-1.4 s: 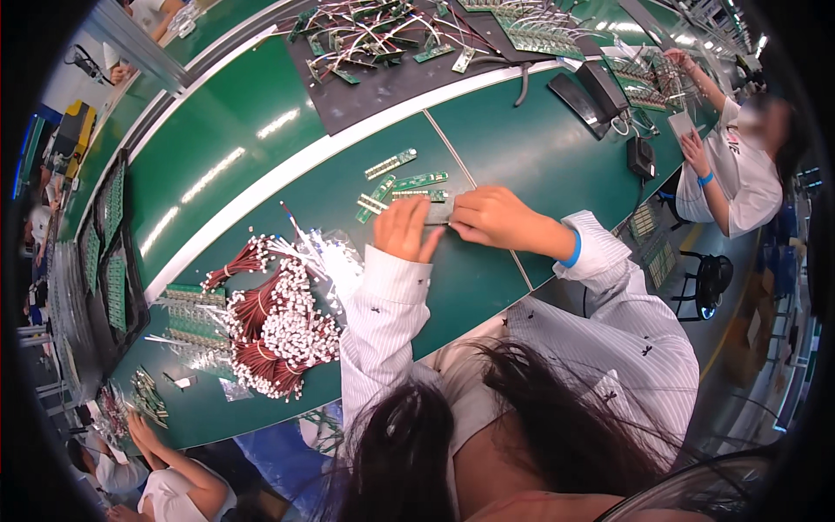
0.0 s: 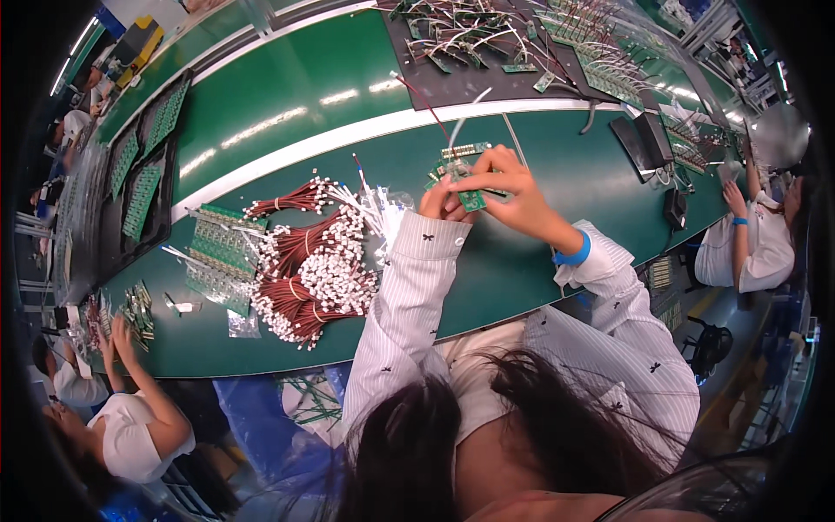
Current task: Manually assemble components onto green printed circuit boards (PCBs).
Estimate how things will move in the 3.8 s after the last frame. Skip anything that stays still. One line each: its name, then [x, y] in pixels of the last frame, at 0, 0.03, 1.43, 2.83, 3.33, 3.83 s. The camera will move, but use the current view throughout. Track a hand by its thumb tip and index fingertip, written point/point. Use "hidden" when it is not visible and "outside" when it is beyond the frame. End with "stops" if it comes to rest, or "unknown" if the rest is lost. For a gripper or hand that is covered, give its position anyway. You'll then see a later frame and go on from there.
short green circuit board: hidden hidden [448, 185] [452, 181] [454, 170] [452, 165]
long green circuit board with connectors: [467, 191] [469, 191] [509, 191] [506, 189] [521, 163] hidden
white flat ribbon cable: [463, 119] [469, 121] [482, 143] [472, 201] [478, 183] [476, 177]
red and black wire with white plugs: [425, 104] [428, 105] hidden [543, 144] [568, 184] [570, 155]
left hand: [440, 172]/[464, 180] [439, 172]/[461, 178] [448, 178]/[464, 166] [453, 190]/[441, 170] [438, 182]/[444, 173] [460, 188]/[462, 177]
right hand: [482, 196]/[463, 186] [482, 196]/[461, 187] [491, 147]/[485, 156] [488, 201]/[490, 197] [485, 187]/[484, 180] [488, 181]/[491, 177]

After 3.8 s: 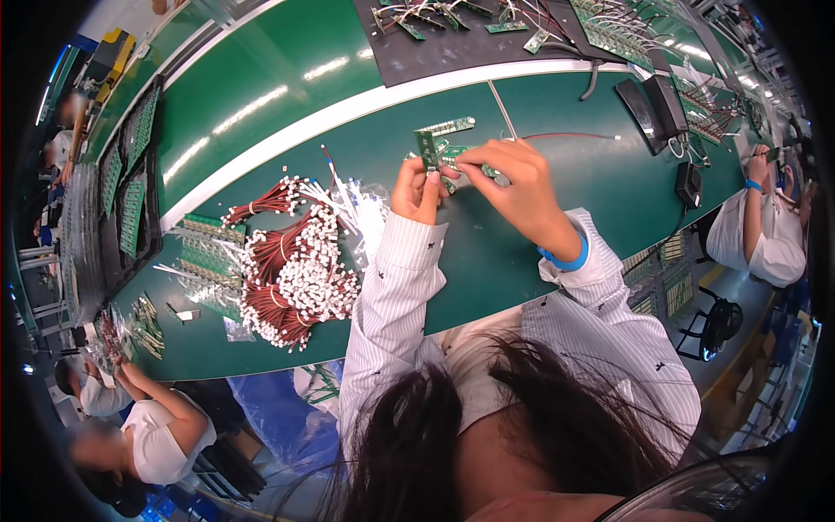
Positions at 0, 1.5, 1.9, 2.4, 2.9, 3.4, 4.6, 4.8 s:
short green circuit board: [427, 149] [458, 155] [454, 152] [451, 150] [452, 156] [416, 155] [345, 161] [346, 173]
white flat ribbon cable: [451, 166] [455, 170] [454, 172] [453, 172] [448, 175] hidden [386, 166] [393, 168]
red and black wire with white plugs: [564, 134] [558, 126] [563, 150] [541, 149] [527, 136] [468, 164] [490, 165] [481, 157]
left hand: [438, 174]/[440, 162] [441, 180]/[441, 162] [440, 182]/[438, 163] [440, 182]/[436, 161] [435, 180]/[433, 167] [401, 169]/[403, 164] [323, 171]/[327, 157] [332, 169]/[333, 157]
right hand: [466, 169]/[468, 164] [470, 172]/[469, 167] [462, 174]/[464, 167] [454, 171]/[454, 163] [450, 176]/[451, 168] [485, 162]/[487, 151] [554, 108]/[541, 136] [548, 114]/[533, 136]

